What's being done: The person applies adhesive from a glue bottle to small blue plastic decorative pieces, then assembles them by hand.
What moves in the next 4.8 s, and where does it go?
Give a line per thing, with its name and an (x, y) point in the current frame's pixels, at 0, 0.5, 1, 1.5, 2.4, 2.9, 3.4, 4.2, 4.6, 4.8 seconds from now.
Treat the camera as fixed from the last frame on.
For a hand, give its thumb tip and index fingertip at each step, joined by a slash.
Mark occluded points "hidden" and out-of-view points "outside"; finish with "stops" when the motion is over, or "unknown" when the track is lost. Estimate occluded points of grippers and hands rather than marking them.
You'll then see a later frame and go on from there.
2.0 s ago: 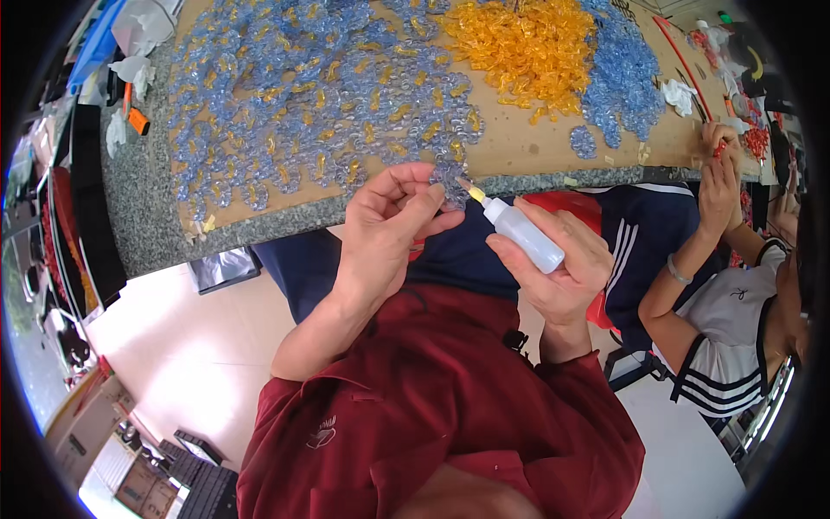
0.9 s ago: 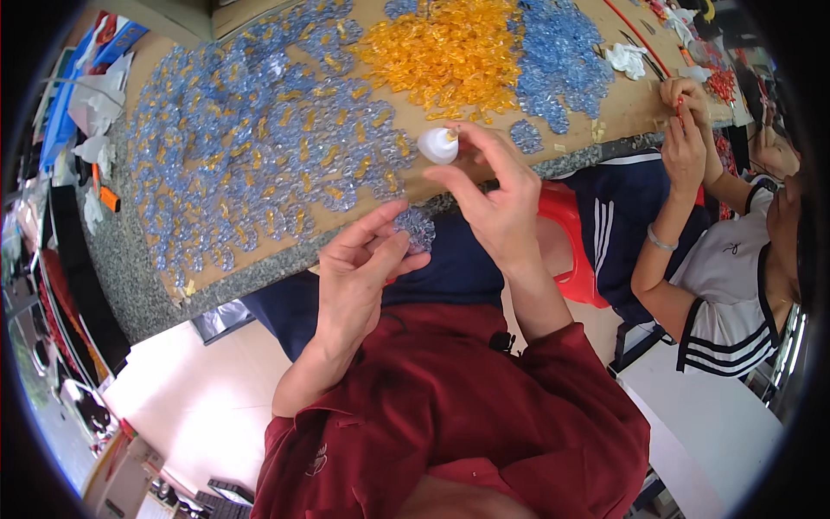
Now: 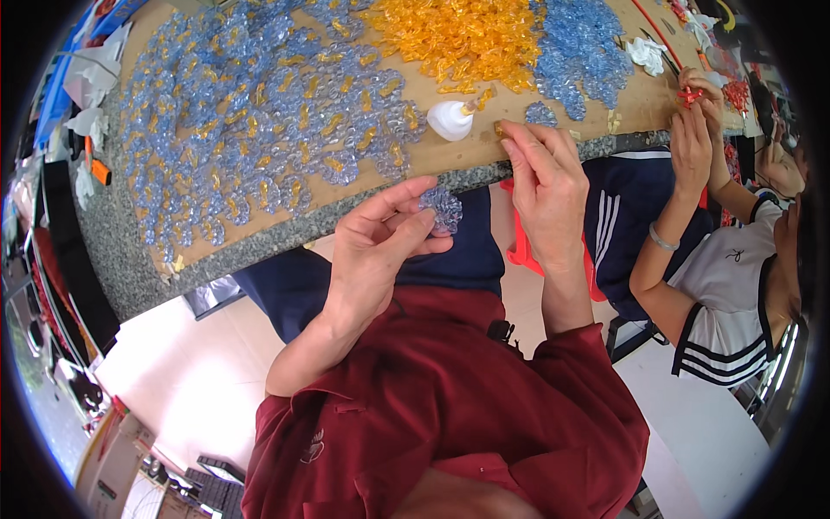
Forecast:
blue plastic flower piece: (440, 210) (437, 208) (438, 203) (441, 204) (445, 209) (441, 213) (432, 211) outside hidden hidden
small orange plastic piece: (499, 130) (446, 200) (446, 201) (452, 199) (457, 211) (452, 211) (444, 209) outside hidden hidden
left hand: (426, 216)/(428, 179) (431, 213)/(430, 180) (433, 214)/(435, 181) (430, 213)/(435, 181) (431, 218)/(440, 191) (431, 221)/(444, 198) (422, 220)/(436, 195) outside outside outside
right hand: (509, 148)/(510, 130) (460, 222)/(456, 200) (461, 219)/(456, 197) (466, 218)/(467, 196) (465, 229)/(464, 205) (462, 231)/(461, 210) (457, 233)/(457, 213) (445, 156)/(475, 96) (432, 150)/(454, 102) (434, 151)/(449, 106)

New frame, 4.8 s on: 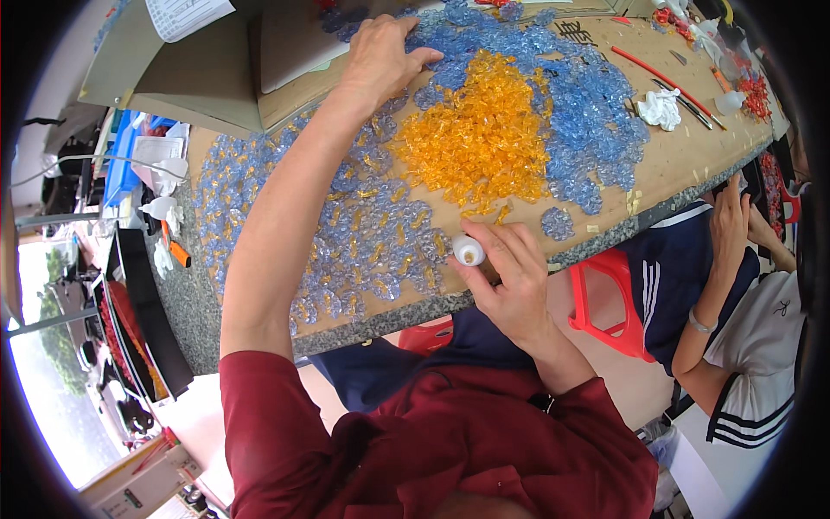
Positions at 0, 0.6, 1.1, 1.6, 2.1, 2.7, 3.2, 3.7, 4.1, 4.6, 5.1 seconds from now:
white glue bottle with yellow nozzle: (468, 250) (472, 255) (507, 268) (526, 278) (509, 301) (530, 295) (525, 271) (519, 296) (523, 309) (514, 336) (509, 334)
blue plastic flower piece: hidden hidden hidden hidden (455, 280) (449, 291) (443, 298) (457, 298) (437, 293) (448, 293) (448, 292)
blue plastic flower piece: hidden hidden hidden hidden hidden (474, 289) (472, 248) stops
left hand: (433, 53)/(409, 18) (408, 60)/(393, 44) (439, 299)/(442, 266) (415, 293)/(434, 272) (429, 285)/(440, 278) (429, 291)/(443, 282) (428, 317)/(426, 301) (456, 317)/(444, 283) (421, 299)/(425, 275) (431, 299)/(435, 277) (432, 299)/(435, 277)
right hand: (466, 263)/(471, 225) (472, 264)/(475, 237) (460, 271)/(475, 248) (478, 276)/(497, 253) (462, 306)/(483, 270) (482, 312)/(481, 290) (478, 280)/(491, 249) (476, 307)/(484, 282) (497, 319)/(513, 278) (490, 342)/(510, 302) (488, 340)/(505, 302)

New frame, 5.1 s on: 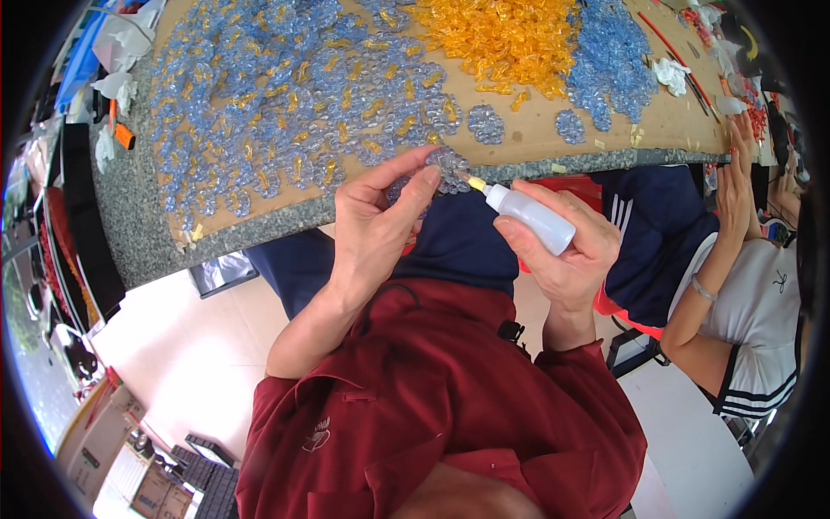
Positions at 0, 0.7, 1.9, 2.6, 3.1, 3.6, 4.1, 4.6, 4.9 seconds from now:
white glue bottle with yellow nozzle: (529, 217) (553, 149) (509, 114) stops
blue plastic flower piece: (449, 170) (454, 184) (483, 198) (477, 194) (482, 197) stops
small orange plastic piece: hidden hidden (526, 187) (485, 189) (491, 198) (492, 203) (493, 197) (485, 195) (484, 199)
left hand: (432, 173)/(434, 152) (436, 188)/(437, 165) (464, 199)/(470, 186) (468, 196)/(471, 184) (469, 196)/(475, 183) (470, 201)/(478, 190) (469, 199)/(478, 185) (467, 198)/(482, 186) (469, 205)/(481, 190)
right hand: (497, 226)/(523, 183) (535, 156)/(557, 126) (528, 198)/(534, 176) (493, 212)/(497, 190) (494, 216)/(500, 194) (491, 220)/(496, 197) (495, 218)/(500, 195) (493, 219)/(498, 198) (494, 226)/(498, 205)

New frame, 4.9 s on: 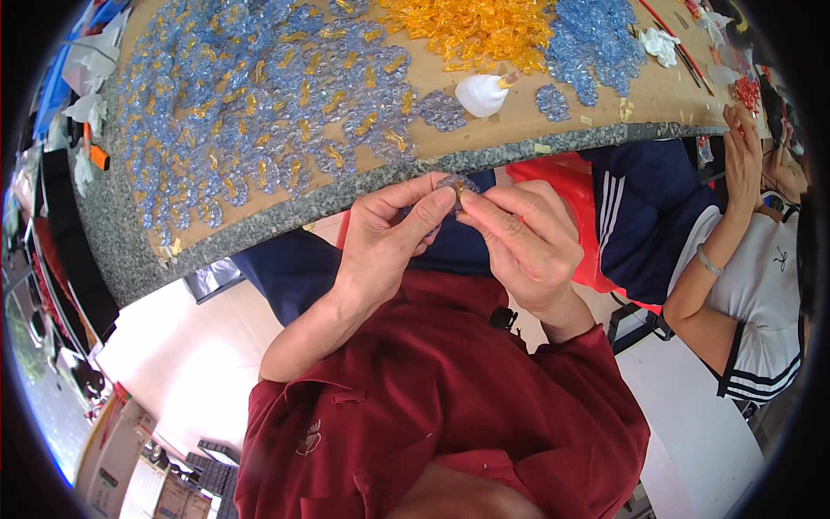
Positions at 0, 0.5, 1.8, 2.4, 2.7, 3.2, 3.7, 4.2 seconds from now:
white glue bottle with yellow nozzle: (481, 95) (481, 95) (481, 95) (481, 95) (481, 95) (495, 170) (506, 197) (504, 209)
blue plastic flower piece: (456, 191) (451, 192) (441, 181) (328, 36) (328, 36) hidden hidden hidden
small orange plastic piece: (459, 189) (453, 195) (449, 183) (333, 38) (333, 38) hidden hidden hidden
blue plastic flower piece: hidden hidden hidden hidden (312, 110) (417, 174) stops
left hand: (445, 195)/(458, 178) (441, 193)/(455, 186) (434, 189)/(448, 171) (312, 44)/(300, 31) (305, 97)/(304, 58) (407, 190)/(397, 129) (393, 176)/(397, 154) (393, 178)/(395, 155)
right hand: (474, 216)/(476, 194) (471, 226)/(471, 202) (463, 201)/(467, 181) (520, 148)/(534, 130) (480, 130)/(508, 82) (462, 182)/(481, 140) (474, 209)/(508, 153) (471, 223)/(499, 174)

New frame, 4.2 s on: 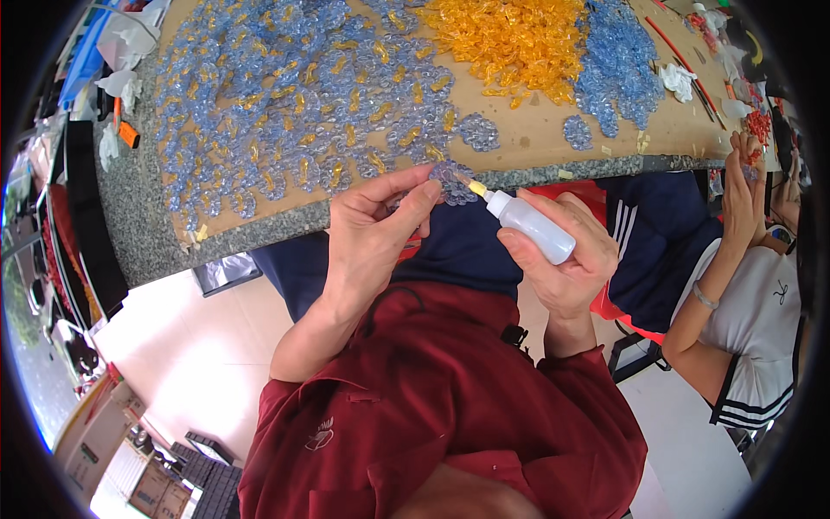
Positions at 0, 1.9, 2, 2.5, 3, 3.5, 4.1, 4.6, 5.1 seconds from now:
white glue bottle with yellow nozzle: (530, 226) (516, 121) stops
blue plastic flower piece: (453, 183) (484, 202) (483, 202) (480, 204) (478, 206) (480, 207) (482, 213) (480, 207) (478, 205)
small orange plastic piece: hidden (517, 195) (513, 197) (491, 199) (486, 204) (486, 205) (489, 211) (488, 204) (483, 204)
left hand: (429, 189)/(431, 168) (465, 204)/(466, 188) (464, 204)/(466, 187) (469, 208)/(472, 193) (467, 209)/(472, 193) (467, 209)/(473, 193) (468, 213)/(476, 194) stops
right hand: (498, 237)/(527, 194) (523, 210)/(535, 194) (519, 213)/(531, 197) (494, 219)/(509, 202) (497, 225)/(506, 202) (492, 228)/(497, 205) (496, 229)/(503, 208) (497, 225)/(501, 205) (487, 234)/(494, 212)

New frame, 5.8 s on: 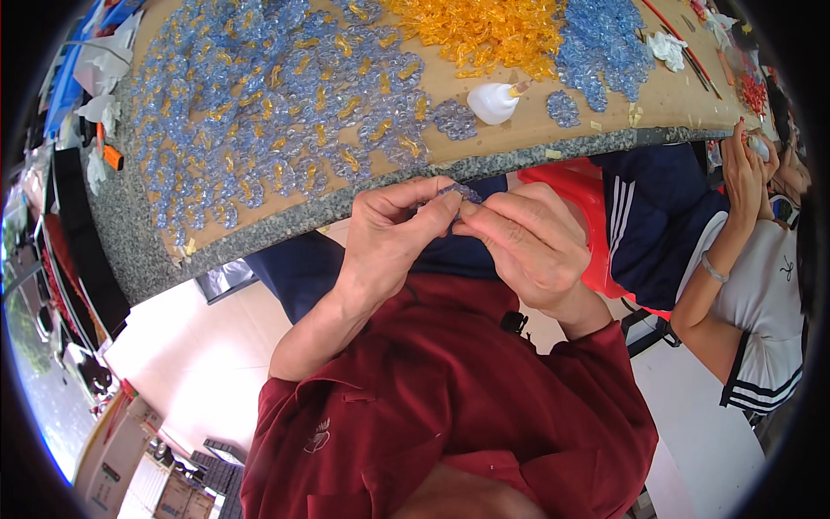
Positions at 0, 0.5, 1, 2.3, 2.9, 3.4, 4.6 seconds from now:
white glue bottle with yellow nozzle: (493, 103) (493, 103) (493, 103) (531, 198) (523, 218) (551, 225) (533, 238)
blue plastic flower piece: hidden hidden hidden (420, 211) (468, 230) (457, 207) (453, 193)
left hand: (450, 201)/(461, 189) (444, 194)/(451, 188) (437, 187)/(453, 178) (428, 227)/(405, 166) (456, 237)/(465, 222) (432, 205)/(449, 184) (442, 203)/(441, 166)
right hand: (475, 229)/(473, 210) (470, 222)/(468, 197) (474, 213)/(469, 195) (500, 205)/(511, 168) (485, 225)/(497, 180) (515, 234)/(544, 190) (499, 246)/(527, 201)

